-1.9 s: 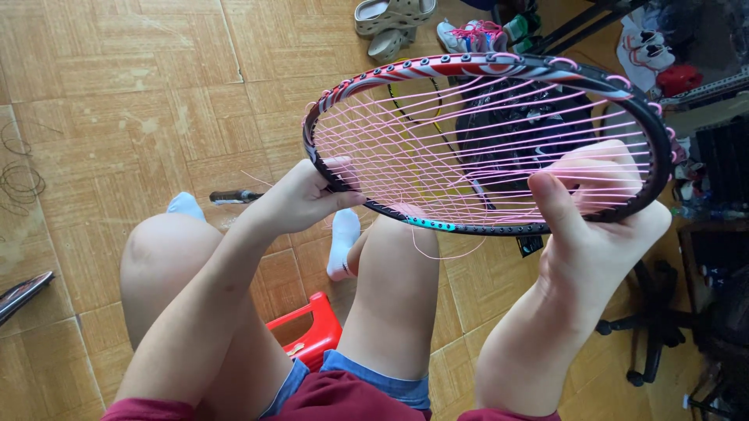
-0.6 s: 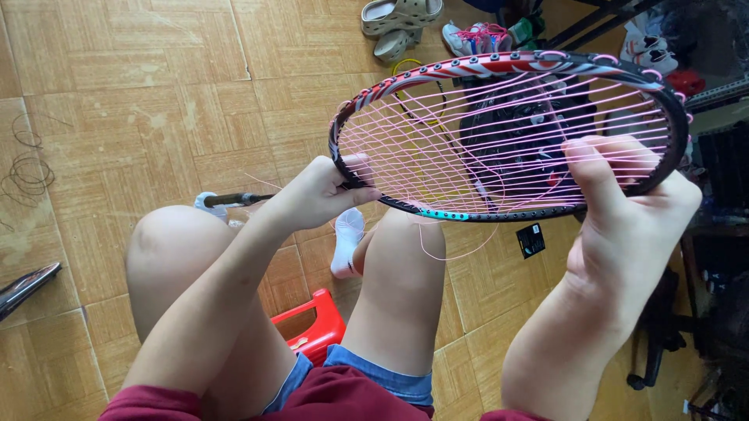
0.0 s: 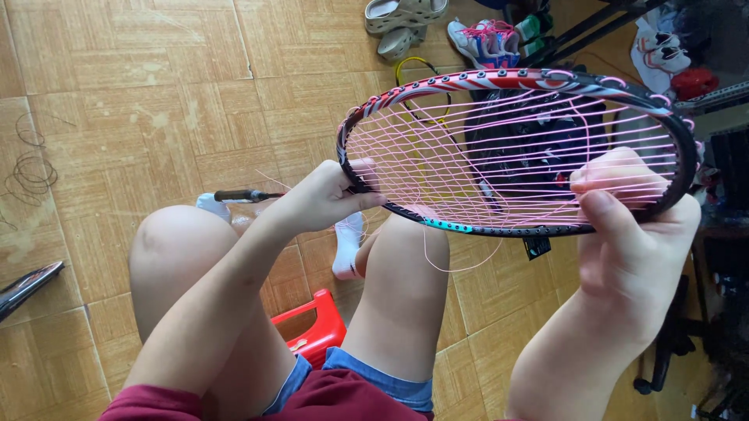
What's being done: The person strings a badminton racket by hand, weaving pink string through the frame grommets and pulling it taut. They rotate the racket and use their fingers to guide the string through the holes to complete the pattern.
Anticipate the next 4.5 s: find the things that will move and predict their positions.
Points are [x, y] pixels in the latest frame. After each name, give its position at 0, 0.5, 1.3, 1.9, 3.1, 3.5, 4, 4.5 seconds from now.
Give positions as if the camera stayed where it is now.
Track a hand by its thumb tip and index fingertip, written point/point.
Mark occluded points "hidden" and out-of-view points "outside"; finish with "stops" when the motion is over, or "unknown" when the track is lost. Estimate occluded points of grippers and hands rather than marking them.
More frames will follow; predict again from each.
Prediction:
red and black badminton racket: [503, 152] [496, 156] [494, 156] [496, 154] [494, 167] stops
pink racket string: [556, 170] [540, 188] [540, 165] [543, 156] [540, 169] [541, 157] [535, 162] [533, 165]
right hand: [584, 197]/[591, 185] [565, 214]/[570, 202] [563, 161]/[589, 152] [576, 169]/[589, 152] [561, 176]/[582, 159] [564, 155]/[583, 140] [563, 175]/[569, 157] [559, 175]/[565, 164]

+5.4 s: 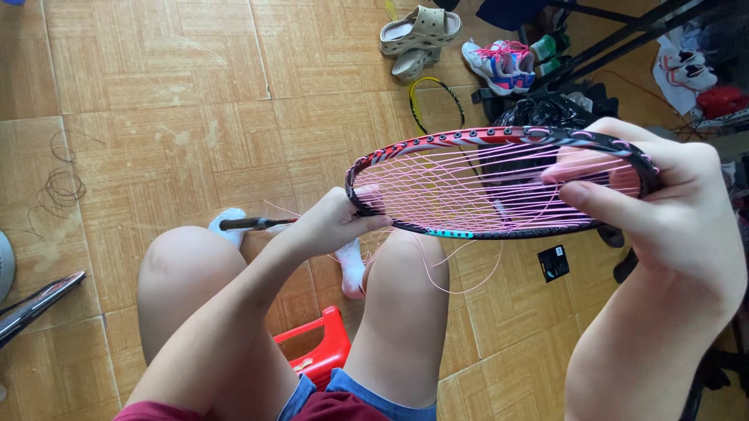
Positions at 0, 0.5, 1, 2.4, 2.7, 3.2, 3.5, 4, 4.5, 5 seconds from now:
red and black badminton racket: [491, 182] [403, 107] [412, 149] [442, 179] [441, 170] [433, 159] [429, 161] [427, 162] [430, 172] [438, 175]
pink racket string: [532, 184] [412, 118] [418, 151] [454, 188] [452, 128] [426, 132] [426, 138] [440, 176] [435, 145] [419, 153]
left hand: [386, 223]/[389, 211] [366, 204]/[359, 203] [357, 216]/[359, 201] [372, 228]/[372, 198] [376, 227]/[374, 204] [380, 226]/[383, 210] stops
right hand: [562, 198]/[562, 164] [602, 115]/[599, 89] [499, 163]/[503, 142] [457, 177]/[457, 141] [468, 150]/[475, 120] [432, 143]/[438, 124] [435, 148]/[439, 127] [438, 161]/[463, 127] [447, 159]/[450, 131] [426, 182]/[429, 148]

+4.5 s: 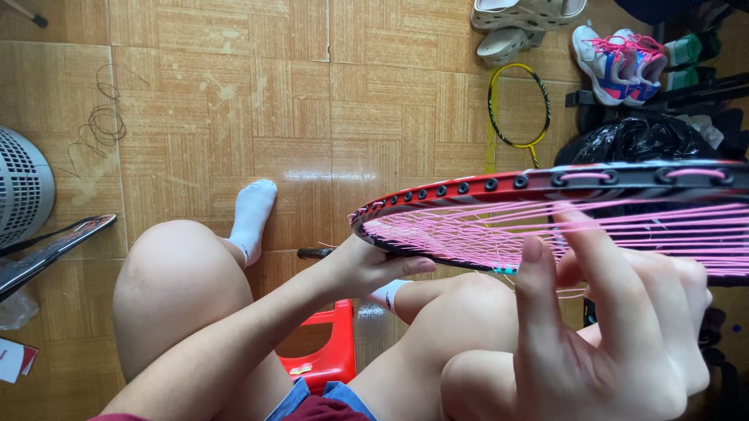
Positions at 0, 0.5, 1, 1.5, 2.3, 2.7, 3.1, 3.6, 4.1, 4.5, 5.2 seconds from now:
red and black badminton racket: [509, 222] [519, 229] [514, 219] [514, 225] [505, 234] [505, 231] [505, 230] [511, 204] [517, 208] [519, 205] [518, 191]
pink racket string: [532, 234] [507, 251] [536, 229] [531, 236] [528, 255] [522, 247] [557, 186] [535, 223] [545, 230] [540, 217] [538, 187]
left hand: [430, 268]/[436, 242] [434, 267]/[438, 245] [432, 264]/[438, 242] [431, 266]/[434, 244] [431, 266]/[432, 250] [429, 261]/[431, 251] [429, 257]/[434, 244] [426, 259]/[432, 241] [434, 258]/[444, 239] [430, 246]/[439, 222] [432, 249]/[442, 228]
right hand: [544, 256]/[565, 230] [504, 289]/[526, 260] [535, 254]/[594, 205] [541, 234]/[562, 221] [549, 266]/[556, 242] [553, 239]/[570, 242] [565, 206]/[574, 201] [561, 228]/[574, 228] [577, 228]/[579, 230] [567, 193]/[578, 204] [546, 190]/[549, 191]

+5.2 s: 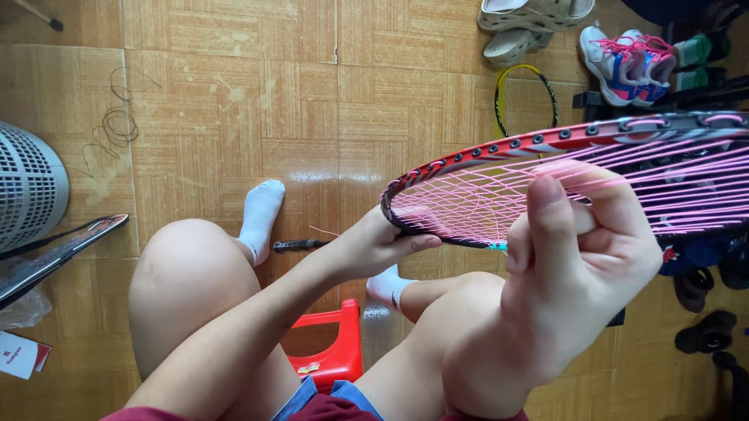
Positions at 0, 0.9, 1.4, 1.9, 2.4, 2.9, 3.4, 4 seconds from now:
red and black badminton racket: [521, 185] [515, 179] [521, 182] [516, 174] [514, 171] [513, 176] [524, 179] [523, 174]
pink racket string: [538, 175] [538, 165] [541, 164] [529, 169] [522, 174] [527, 181] [530, 189] [510, 175]
left hand: [437, 243]/[446, 223] [435, 233]/[446, 209] [436, 233]/[445, 212] [438, 239]/[447, 226] [436, 229]/[443, 207] [433, 220]/[433, 203] [435, 228]/[440, 209] [437, 224]/[440, 210]
right hand: [546, 178]/[549, 180] [541, 160]/[545, 165] [547, 158]/[548, 160] [542, 173]/[531, 176] [522, 176]/[527, 175] [504, 164]/[524, 171] [571, 188]/[739, 183] [511, 168]/[521, 173]

